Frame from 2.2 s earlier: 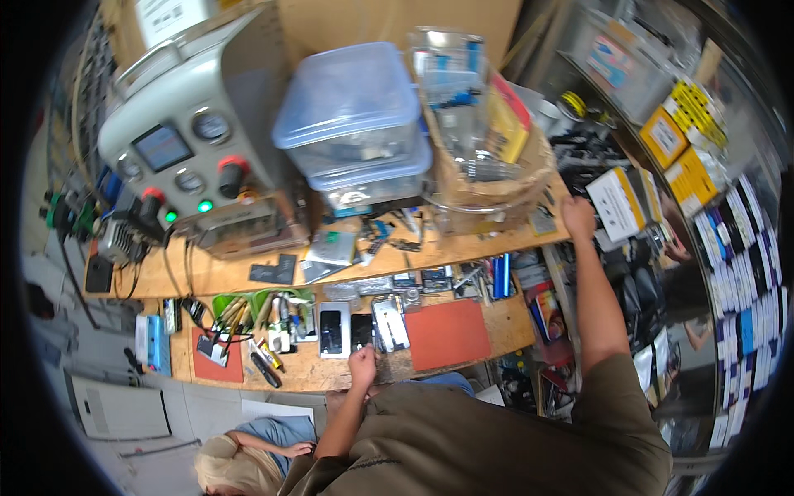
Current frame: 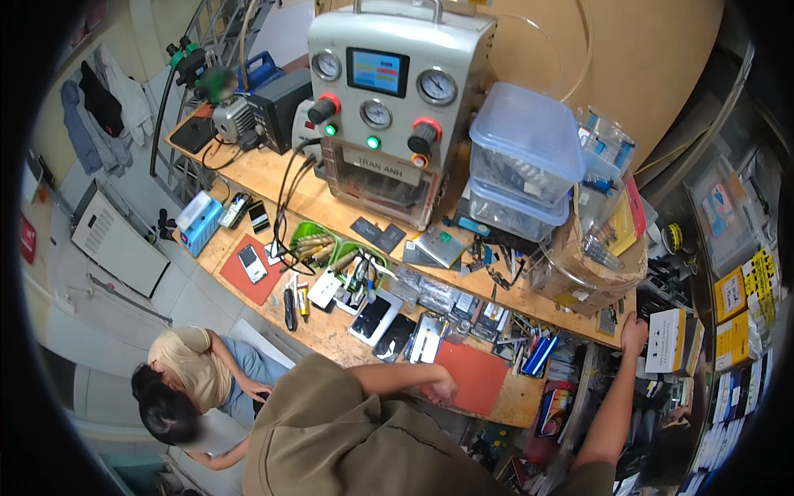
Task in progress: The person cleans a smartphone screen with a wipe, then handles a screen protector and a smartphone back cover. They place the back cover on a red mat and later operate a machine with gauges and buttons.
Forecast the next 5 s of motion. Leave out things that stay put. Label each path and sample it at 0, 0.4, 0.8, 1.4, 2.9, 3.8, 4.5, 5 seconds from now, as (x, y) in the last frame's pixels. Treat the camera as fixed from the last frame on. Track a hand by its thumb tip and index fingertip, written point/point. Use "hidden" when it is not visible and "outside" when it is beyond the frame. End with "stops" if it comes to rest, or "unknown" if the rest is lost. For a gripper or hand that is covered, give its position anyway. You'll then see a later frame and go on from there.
left hand: (449, 404)/(442, 405) (433, 392)/(433, 390) (424, 395)/(421, 391) (422, 400)/(422, 387) (414, 397)/(410, 393) (414, 397)/(409, 388) (404, 387)/(400, 381) (411, 381)/(396, 377)

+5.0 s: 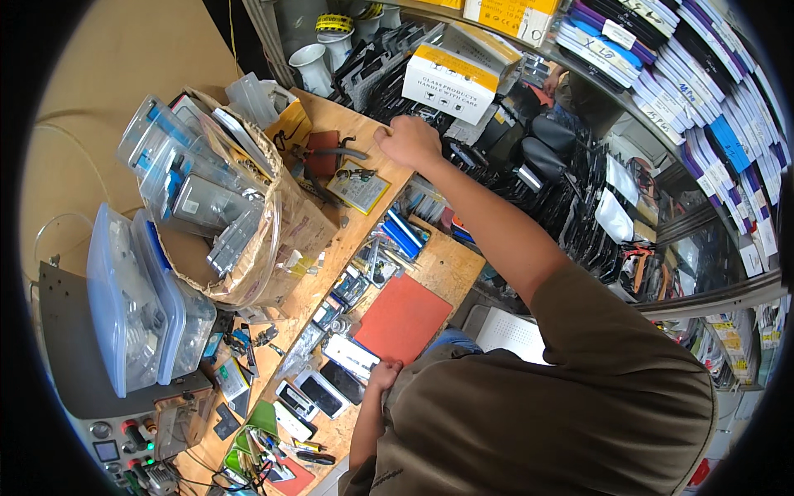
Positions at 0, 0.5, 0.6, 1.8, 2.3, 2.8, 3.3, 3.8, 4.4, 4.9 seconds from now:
left hand: (401, 363)/(396, 373) (395, 358)/(401, 371) (393, 357)/(401, 370) (392, 351)/(404, 364) (392, 346)/(404, 356) (389, 351)/(400, 359) stops
right hand: (380, 132)/(396, 138) (383, 129)/(399, 135) (384, 128)/(399, 134) (391, 115)/(404, 116) (393, 103)/(412, 109) (395, 103)/(412, 103) (395, 113)/(411, 120) (400, 103)/(415, 104) stops

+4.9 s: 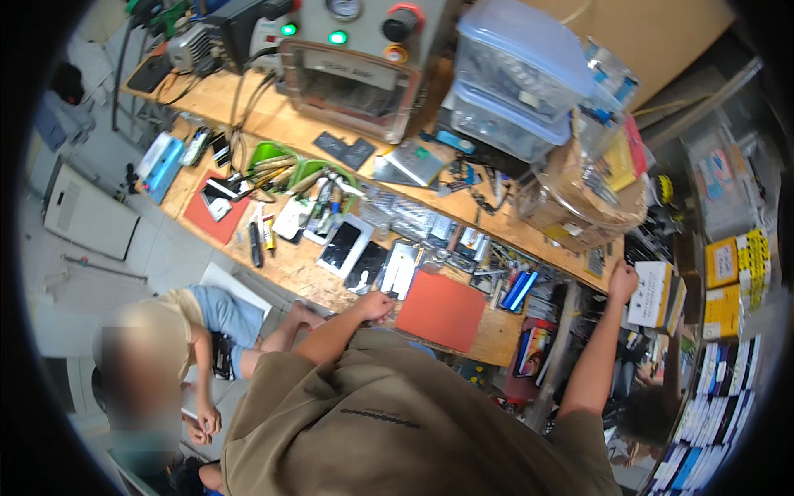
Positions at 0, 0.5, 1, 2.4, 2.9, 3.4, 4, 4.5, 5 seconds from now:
black smartphone screen panel: (223, 188) (223, 188) (223, 188) (223, 188) (223, 188) (222, 187) (226, 205) stops
left hand: (395, 303)/(388, 315) (388, 314)/(384, 315) (398, 301)/(388, 314) (252, 222)/(242, 202) (256, 223)/(238, 207) (251, 220)/(232, 205) (257, 226)/(248, 214) (258, 225)/(250, 214) (258, 223)/(258, 223)
right hand: (621, 258)/(618, 269) (620, 260)/(614, 270) (622, 257)/(619, 269) (635, 258)/(635, 278) (638, 270)/(637, 284) (646, 275)/(645, 282) (647, 277)/(646, 287) (646, 279)/(648, 292) (638, 269)/(641, 288)

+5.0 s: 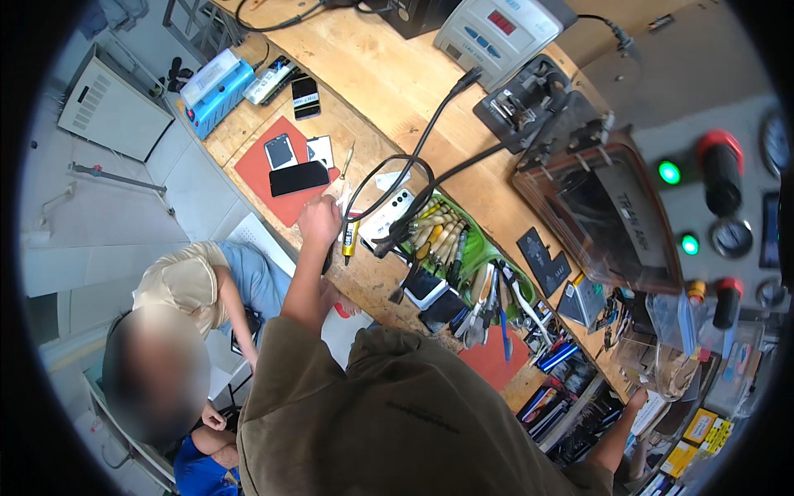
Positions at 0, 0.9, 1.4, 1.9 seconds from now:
left hand: (333, 207)/(331, 205) (385, 288)/(388, 294) (388, 299)/(383, 300) (386, 295)/(380, 296)
right hand: (647, 378)/(639, 389) (644, 367)/(633, 370) stops

